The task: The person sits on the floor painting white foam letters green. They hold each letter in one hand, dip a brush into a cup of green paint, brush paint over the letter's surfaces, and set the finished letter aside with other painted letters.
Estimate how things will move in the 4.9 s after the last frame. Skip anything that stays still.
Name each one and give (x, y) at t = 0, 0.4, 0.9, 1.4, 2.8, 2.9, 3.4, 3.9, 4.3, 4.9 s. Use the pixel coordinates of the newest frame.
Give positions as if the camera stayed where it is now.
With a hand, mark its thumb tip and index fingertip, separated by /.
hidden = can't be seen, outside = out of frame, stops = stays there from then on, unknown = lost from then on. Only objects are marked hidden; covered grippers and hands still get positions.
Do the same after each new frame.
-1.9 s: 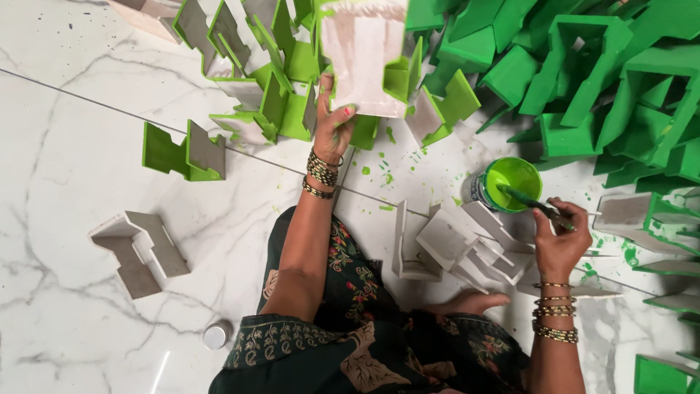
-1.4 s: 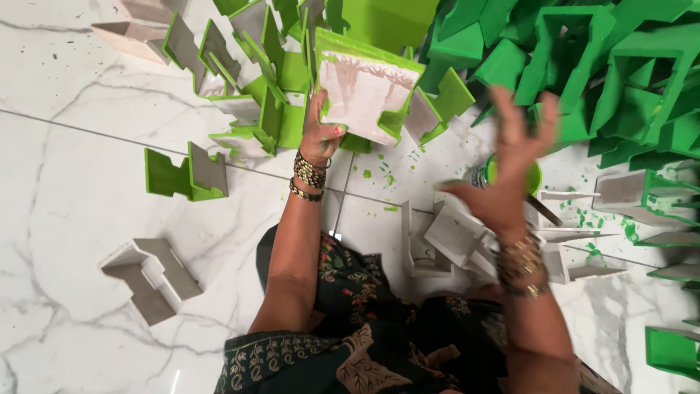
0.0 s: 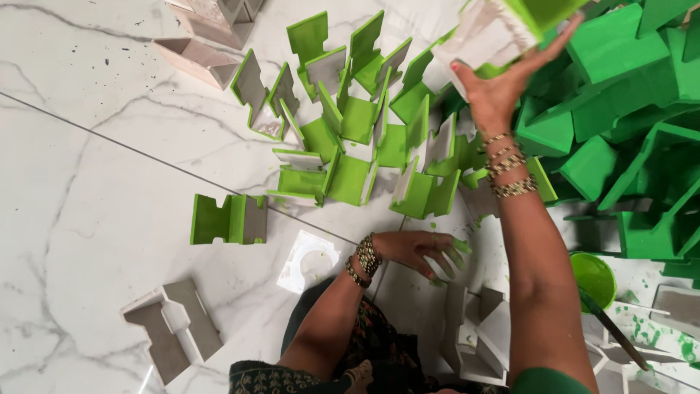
lime-painted U-shaped foam piece with a white side: (505, 27) (474, 34) (463, 25) (457, 42) hidden hidden hidden hidden hidden hidden
paintbrush: (610, 326) (610, 326) (610, 326) (610, 326) (610, 326) (610, 326) (627, 304) (608, 303) (610, 297) (619, 304)
left hand: (435, 280)/(467, 253) (428, 280)/(458, 247) (423, 274)/(455, 246) (423, 272)/(457, 247) (445, 251)/(439, 231) (437, 253)/(431, 233) (432, 262)/(428, 241) (438, 280)/(436, 256) (480, 351)/(491, 293) (460, 343)/(517, 304)
right hand: (455, 63)/(587, 15) (435, 67)/(535, 10) (418, 66)/(529, 12) (434, 119)/(554, 66) (594, 350)/(643, 294) (571, 339)/(605, 281) (597, 277)/(603, 272) (585, 272)/(585, 268) (581, 266)/(582, 261) (589, 269)/(591, 264)

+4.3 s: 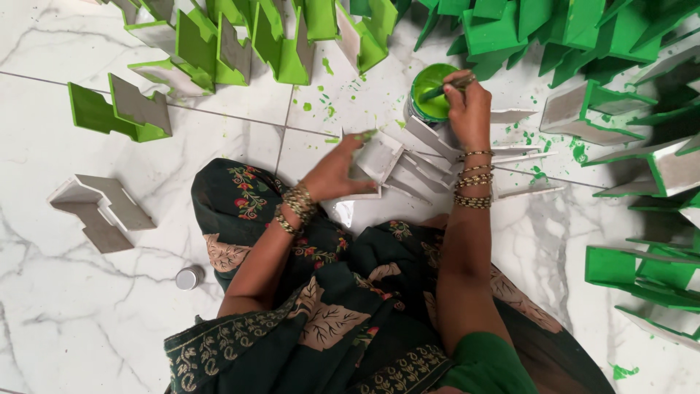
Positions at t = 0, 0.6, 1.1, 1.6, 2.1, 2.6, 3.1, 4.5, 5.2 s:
paintbrush: (446, 88) (456, 92) (451, 92) (474, 85) (483, 84) (482, 84) (487, 78) (485, 78) (481, 78)
white U-shaped foam piece: (397, 166) (404, 171) (404, 173) (382, 173) (365, 174) (368, 176) stops
left hand: (373, 185)/(371, 130) (368, 192)/(404, 139) (375, 188)/(403, 142) (345, 198)/(360, 142) (327, 205)/(333, 145) (331, 203)/(341, 144) (332, 206)/(341, 145) (332, 205)/(344, 146) (330, 207)/(338, 147)
right hand: (449, 84)/(449, 79) (457, 86)/(457, 80) (448, 92)/(453, 83) (472, 87)/(478, 74) (486, 83)/(492, 73) (472, 89)/(477, 77) (480, 79)/(491, 64) (479, 70)/(496, 58) (474, 69)/(484, 63)

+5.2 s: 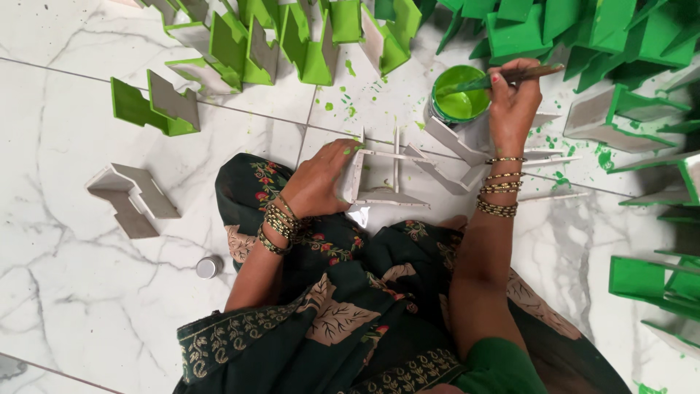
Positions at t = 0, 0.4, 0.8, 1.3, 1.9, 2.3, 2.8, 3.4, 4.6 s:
paintbrush: (503, 79) (517, 79) (484, 88) (483, 82) (443, 86) (422, 93) (448, 95) (427, 100) (467, 91)
white U-shaped foam piece: (385, 177) (388, 177) (388, 179) (389, 178) (376, 177) (331, 185) (316, 83) (319, 96) (313, 98)
cup of green paint: (459, 95) (459, 95) (459, 95) (459, 95) (430, 101) (408, 109) stops
left hand: (348, 203)/(359, 144) (348, 203)/(360, 143) (348, 203)/(360, 144) (351, 203)/(365, 143) (333, 205)/(343, 144) (295, 221)/(286, 156) (312, 140)/(258, 102) (327, 132)/(270, 109) (324, 133)/(263, 113)
right hand: (497, 72)/(507, 65) (509, 75)/(514, 70) (479, 89)/(485, 73) (477, 81)/(485, 70) (435, 82)/(441, 75) (414, 90)/(418, 79) (430, 103)/(445, 87) (412, 109)/(418, 91) (452, 100)/(457, 86)

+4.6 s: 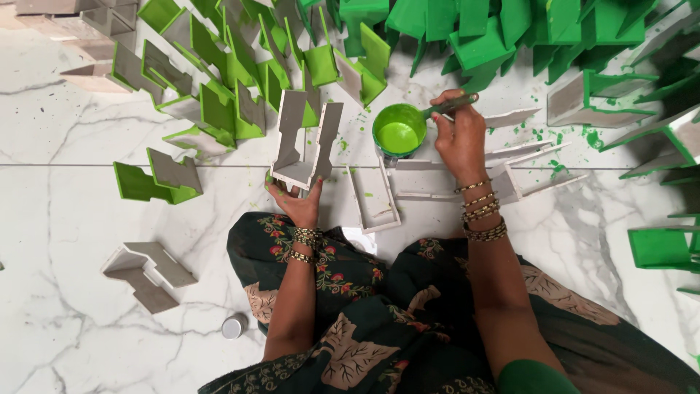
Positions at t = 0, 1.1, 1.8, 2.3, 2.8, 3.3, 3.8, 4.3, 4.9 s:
paintbrush: (448, 106) (437, 118) (442, 113) (443, 111) (449, 108) (480, 102) (488, 109) (483, 110) (464, 116)
white U-shaped foam piece: (305, 141) (313, 142) (313, 143) (312, 143) (310, 142) (322, 127) (341, 121) (331, 123) (342, 124)
left hand: (322, 171)/(261, 165) (327, 174)/(268, 163) (328, 175)/(269, 163) (326, 175)/(267, 165) (325, 173)/(266, 164) (336, 169)/(283, 152) (350, 172)/(290, 150) (344, 171)/(283, 150) (349, 175)/(293, 149)
right hand: (436, 116)/(438, 103) (428, 128)/(427, 116) (420, 120)/(428, 107) (427, 119)/(436, 105) (435, 114)/(446, 101) (465, 105)/(482, 94) (486, 105)/(504, 95) (462, 113)/(473, 100) (452, 122)/(456, 111)

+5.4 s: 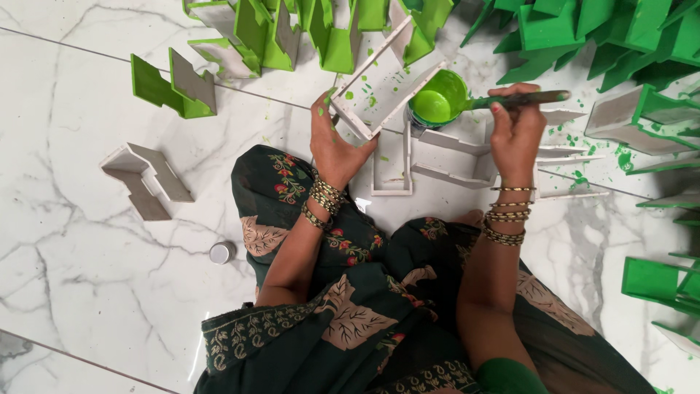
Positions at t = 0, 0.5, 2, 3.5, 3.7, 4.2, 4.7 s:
paintbrush: (514, 100) (514, 101) (550, 82) (563, 122) (569, 146) (575, 153) (576, 158)
white U-shaped foam piece: (387, 80) (372, 85) (427, 133) (440, 141) (444, 137) (447, 141) (448, 144)
left hand: (376, 132)/(331, 90) (368, 135)/(322, 96) (393, 167)/(384, 90) (408, 177)/(400, 94) (411, 176)/(403, 88) (412, 182)/(411, 95) (412, 185)/(412, 99)
right hand: (496, 104)/(508, 93) (496, 103)/(506, 93) (595, 73)/(617, 48) (603, 125)/(633, 115) (618, 139)/(648, 126) (629, 146)/(663, 133) (630, 151)/(659, 133)

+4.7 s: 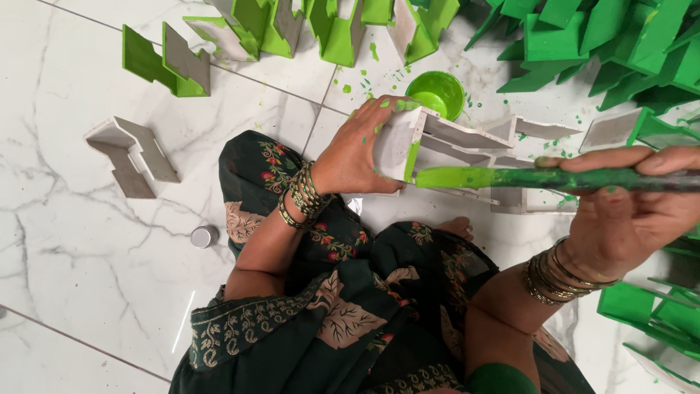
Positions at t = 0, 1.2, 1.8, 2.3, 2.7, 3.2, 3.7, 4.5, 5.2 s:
paintbrush: (560, 178) (563, 183) (562, 190) (572, 187) (576, 152) (579, 124) (577, 133) (578, 152) (582, 157)
white U-shaped foam piece: (437, 150) (440, 155) (441, 154) (437, 143) (409, 125) (423, 158) (421, 157) (429, 87) (441, 82)
left hand: (398, 187)/(405, 100) (402, 191)/(409, 107) (403, 190)/(412, 107) (405, 184)/(403, 99) (404, 161)/(364, 90) (412, 136)/(372, 99) (415, 141)/(377, 104) (410, 141)/(367, 78) (413, 143)/(373, 81)
right hand: (613, 177)/(645, 162) (611, 185)/(650, 172) (595, 185)/(636, 183) (622, 194)/(655, 184) (629, 149)/(652, 145) (610, 123)/(643, 121) (578, 138)/(609, 130) (623, 152)/(660, 152) (612, 158)/(651, 157)

